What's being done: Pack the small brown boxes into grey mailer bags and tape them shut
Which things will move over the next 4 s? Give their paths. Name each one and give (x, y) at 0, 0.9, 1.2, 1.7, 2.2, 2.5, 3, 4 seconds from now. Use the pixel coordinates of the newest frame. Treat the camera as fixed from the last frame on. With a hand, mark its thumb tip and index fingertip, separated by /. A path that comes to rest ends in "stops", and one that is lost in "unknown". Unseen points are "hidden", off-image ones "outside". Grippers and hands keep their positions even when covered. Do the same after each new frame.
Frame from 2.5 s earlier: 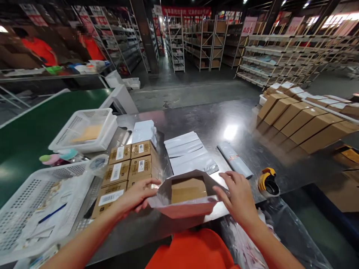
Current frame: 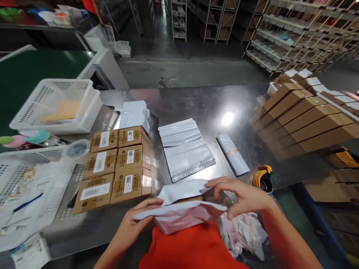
grey mailer bag containing a brown box: (182, 205) (184, 204) (184, 207) (183, 206) (184, 204) (184, 205) (183, 206) (175, 207)
left hand: (154, 214)/(163, 210) (152, 207)/(157, 208) (150, 205)/(150, 209) (147, 199)/(144, 203) (150, 211)/(157, 200) (149, 203)/(152, 207) (151, 200)/(153, 198) (150, 199)/(149, 203)
right hand: (220, 221)/(214, 202) (217, 193)/(214, 197) (218, 187)/(216, 190) (217, 187)/(216, 187) (217, 186)/(217, 188) (220, 188)/(218, 189) (213, 183)/(212, 185) (151, 194)/(153, 195)

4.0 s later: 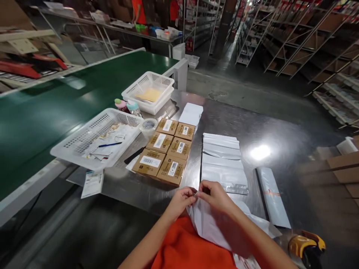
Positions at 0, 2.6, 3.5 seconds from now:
grey mailer bag containing a brown box: (219, 220) (214, 223) (226, 221)
left hand: (199, 198)/(192, 201) (192, 202)/(183, 197) (196, 202)/(189, 206)
right hand: (198, 194)/(200, 195) outside (264, 240)/(268, 218)

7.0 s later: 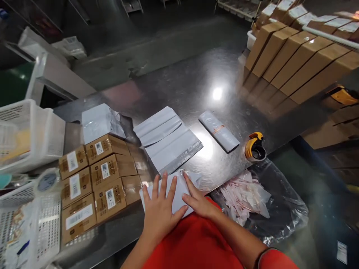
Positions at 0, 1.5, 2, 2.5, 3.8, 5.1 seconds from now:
grey mailer bag containing a brown box: (171, 194) hidden hidden (171, 185) (169, 175) (173, 177)
yellow tape dispenser: (255, 147) (255, 147) (255, 147) (255, 147) (257, 151) (213, 172)
stack of flat grey mailer bags: (167, 140) (168, 144) (181, 139) (201, 120) stops
roll of grey mailers with orange band: (219, 131) (219, 131) (219, 131) (235, 122) (234, 127) (234, 127)
right hand: (181, 199)/(182, 173) (187, 131)/(192, 132) (197, 127)/(199, 127) (216, 112)/(219, 112) (261, 157)/(264, 151) (216, 168)/(211, 163)

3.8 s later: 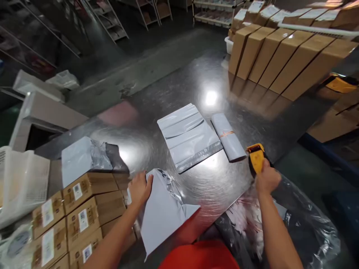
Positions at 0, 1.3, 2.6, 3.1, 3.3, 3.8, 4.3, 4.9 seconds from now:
grey mailer bag containing a brown box: (160, 209) (165, 211) (168, 199) (155, 169) (152, 165) (158, 184) (159, 189) (158, 185)
yellow tape dispenser: (258, 162) (211, 199) (214, 173) (177, 151) (173, 151) (170, 161) stops
left hand: (151, 175)/(147, 172) (153, 176)/(148, 173) (162, 168)/(163, 175) (164, 166)/(167, 169) (157, 155)/(151, 148) (154, 163)/(156, 163) (152, 171)/(158, 165) (152, 165)/(158, 166)
right hand: (264, 169)/(266, 160) (213, 193)/(208, 185) (221, 179)/(214, 176) (184, 148)/(185, 149) (180, 147)/(182, 149) (173, 160)/(174, 159) stops

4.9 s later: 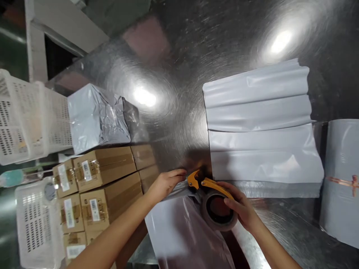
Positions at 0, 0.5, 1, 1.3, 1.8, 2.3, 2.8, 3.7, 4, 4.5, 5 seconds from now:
grey mailer bag containing a brown box: (185, 233) (184, 234) (184, 231) (185, 233) (184, 232) (190, 250) (178, 227) (177, 250) (178, 262) (166, 227) (177, 242)
yellow tape dispenser: (215, 202) (217, 200) (219, 198) (218, 201) (216, 203) (211, 207) (207, 207) outside outside outside (219, 230)
left hand: (180, 178)/(187, 180) (179, 177)/(187, 179) (183, 175)/(190, 176) (181, 179)/(190, 181) (173, 182)/(178, 190) (186, 205)/(180, 183) outside outside/(207, 257) (223, 251)/(220, 230) (189, 199)/(184, 190) (191, 216)/(176, 192)
right hand: (223, 198)/(217, 183) (225, 195)/(219, 182) (227, 191)/(222, 180) (224, 195)/(219, 183) (223, 200)/(218, 186) (221, 207)/(217, 191) (213, 203)/(212, 195) outside/(246, 257) outside outside (228, 234)/(227, 217)

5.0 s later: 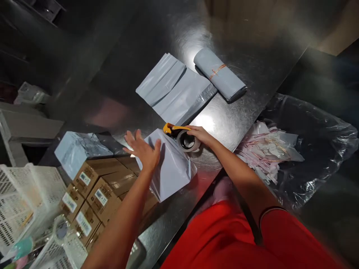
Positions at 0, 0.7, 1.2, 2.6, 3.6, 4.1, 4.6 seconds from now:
grey mailer bag containing a brown box: (167, 166) (166, 170) hidden (156, 160) (153, 153) (154, 185) (161, 182)
yellow tape dispenser: (184, 137) (224, 196) (200, 161) (193, 207) hidden hidden (193, 138)
left hand: (156, 135)/(140, 129) (153, 136)/(157, 136) unknown
right hand: (187, 132)/(183, 128) (224, 191)/(218, 180) (207, 165)/(205, 155) (194, 206)/(186, 197) unknown

